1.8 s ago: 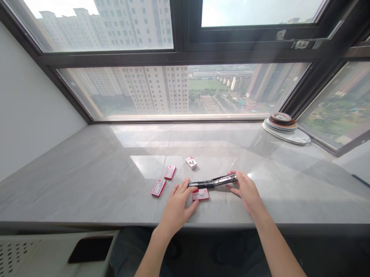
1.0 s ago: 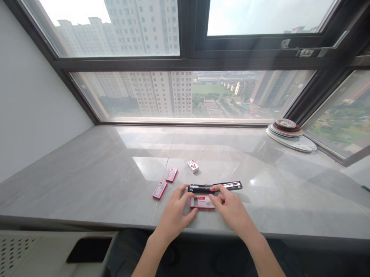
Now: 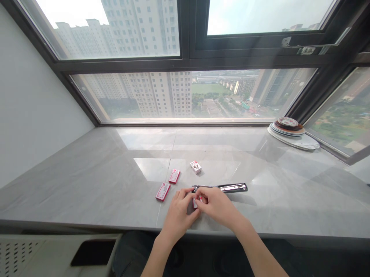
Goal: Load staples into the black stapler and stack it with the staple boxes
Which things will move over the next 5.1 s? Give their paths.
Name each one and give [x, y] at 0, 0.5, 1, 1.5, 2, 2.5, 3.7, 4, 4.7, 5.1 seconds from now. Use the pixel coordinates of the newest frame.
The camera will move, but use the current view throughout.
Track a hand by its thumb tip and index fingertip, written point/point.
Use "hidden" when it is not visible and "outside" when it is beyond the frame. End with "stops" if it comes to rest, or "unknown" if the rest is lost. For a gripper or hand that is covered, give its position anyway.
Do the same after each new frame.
black stapler: [220, 189] [220, 189] [220, 189] [220, 189] [221, 190] [207, 186] [217, 196] [221, 195] [167, 183] [160, 177]
pink staple box: [199, 202] [205, 202] [204, 203] [205, 204] [152, 184] stops
small white staple box: [195, 166] [195, 166] [195, 166] [195, 166] [195, 166] [195, 166] [195, 166] [199, 166] [159, 172] [154, 168]
left hand: [198, 208]/[201, 198] [192, 199]/[191, 206] [196, 200]/[195, 207] [196, 199]/[196, 207] [205, 203]/[205, 190] [210, 209]/[206, 191] [192, 185]/[190, 169] [202, 177]/[202, 165] [161, 186]/[163, 174] [154, 179]/[157, 169]
right hand: [199, 199]/[199, 203] [219, 202]/[222, 211] [212, 204]/[217, 211] [213, 204]/[218, 210] [240, 199]/[243, 190] [205, 185]/[208, 182] [213, 190]/[212, 183] [222, 192]/[222, 184] [166, 201]/[165, 184] [160, 193]/[161, 180]

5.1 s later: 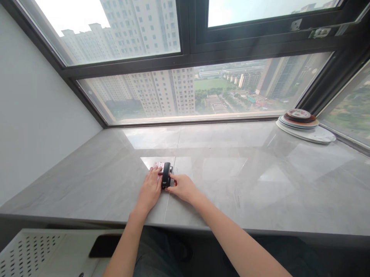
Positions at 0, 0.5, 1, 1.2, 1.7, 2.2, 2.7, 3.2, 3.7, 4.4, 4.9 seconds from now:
left hand: [161, 177]/[162, 167] [161, 178]/[163, 168] [189, 191]/[192, 180] [208, 199]/[207, 183] [206, 198]/[205, 182] stops
right hand: [166, 190]/[167, 178] [167, 191]/[169, 176] [227, 194]/[224, 179] [223, 195]/[222, 179] [221, 196]/[221, 180] [220, 196]/[220, 180] unknown

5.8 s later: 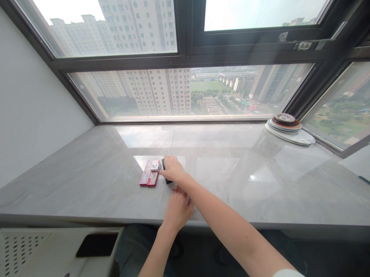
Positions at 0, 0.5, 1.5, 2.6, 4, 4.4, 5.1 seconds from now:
black stapler: [166, 171] [201, 173] [211, 172] [211, 172] [214, 178] [213, 178] [207, 179]
pink staple box: [153, 178] [153, 178] [168, 183] [200, 192] [207, 195] stops
left hand: [191, 196]/[196, 186] [198, 194]/[201, 181] [169, 190]/[171, 183] [200, 198]/[203, 184] [198, 187]/[195, 180] stops
right hand: [162, 170]/[163, 161] [193, 175]/[190, 169] [222, 191]/[219, 190] [208, 190]/[208, 195] [202, 180]/[200, 181] [203, 181]/[204, 180] [217, 172]/[216, 170]

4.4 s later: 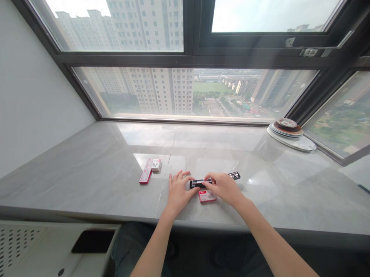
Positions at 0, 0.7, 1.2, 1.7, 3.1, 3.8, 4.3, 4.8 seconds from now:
black stapler: [214, 180] [208, 180] [210, 179] [210, 184] stops
pink staple box: [207, 196] [207, 196] [207, 196] [198, 190] hidden [200, 199] hidden hidden
pink staple box: [145, 176] [145, 176] [145, 176] [145, 176] [200, 188] [199, 190] hidden hidden
pink staple box: [149, 165] [149, 165] [149, 165] [149, 165] [149, 165] [165, 189] [201, 187] [201, 189]
left hand: [199, 188]/[196, 182] [198, 188]/[196, 181] [193, 190]/[205, 183] [196, 197]/[200, 175] [202, 196]/[202, 172] [169, 194]/[169, 182] [210, 201]/[206, 180] [166, 160]/[164, 163]
right hand: [204, 183]/[205, 182] [219, 175]/[217, 172] [209, 179]/[212, 178] [212, 183]/[208, 182] [208, 183]/[207, 180] [208, 183]/[207, 183] [209, 183]/[208, 179] [205, 205]/[210, 181]

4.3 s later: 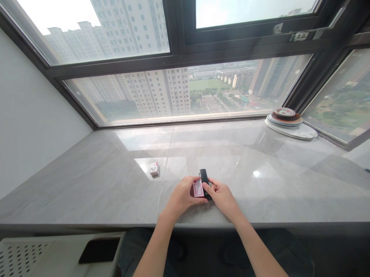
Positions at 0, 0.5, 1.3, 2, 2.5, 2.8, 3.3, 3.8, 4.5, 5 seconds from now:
black stapler: [205, 184] [205, 186] [204, 185] [232, 177] [269, 172] stops
pink staple box: [198, 188] [198, 190] [196, 191] [228, 184] [266, 179] [262, 178] stops
small white staple box: [154, 169] [160, 169] [195, 176] [222, 170] [253, 165] stops
left hand: [208, 202]/[203, 180] [161, 163]/[161, 167] [190, 173]/[193, 172] [223, 170]/[220, 162] [257, 161]/[245, 162] [218, 175]/[220, 176] [194, 194]/[191, 179] [199, 194]/[192, 177] unknown
right hand: [205, 184]/[205, 179] [203, 206]/[208, 181] [201, 203]/[201, 186] [232, 194]/[228, 186] [270, 188]/[268, 180] [270, 185]/[267, 172] [210, 194]/[210, 178] [209, 194]/[209, 177] [206, 194]/[209, 177] unknown

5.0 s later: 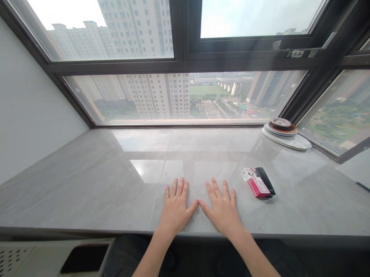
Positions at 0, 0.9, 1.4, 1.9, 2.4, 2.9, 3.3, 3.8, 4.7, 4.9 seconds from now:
black stapler: [265, 182] [265, 182] [265, 182] [263, 181] [201, 182] [213, 185] [214, 186] [213, 186] [192, 185] [193, 185]
pink staple box: [260, 187] [260, 187] [260, 187] [257, 187] [194, 186] [183, 184] [167, 172] [163, 178] [154, 191] [154, 191]
small white staple box: [249, 174] [249, 174] [249, 174] [249, 173] [194, 173] [186, 173] stops
left hand: [196, 200]/[190, 182] [196, 201]/[190, 181] [195, 200]/[190, 181] [196, 200]/[191, 182] [188, 189]/[186, 179] [186, 184]/[179, 173] [170, 170]/[163, 164] [174, 189]/[172, 182] [195, 208]/[195, 192] [192, 207]/[191, 189]

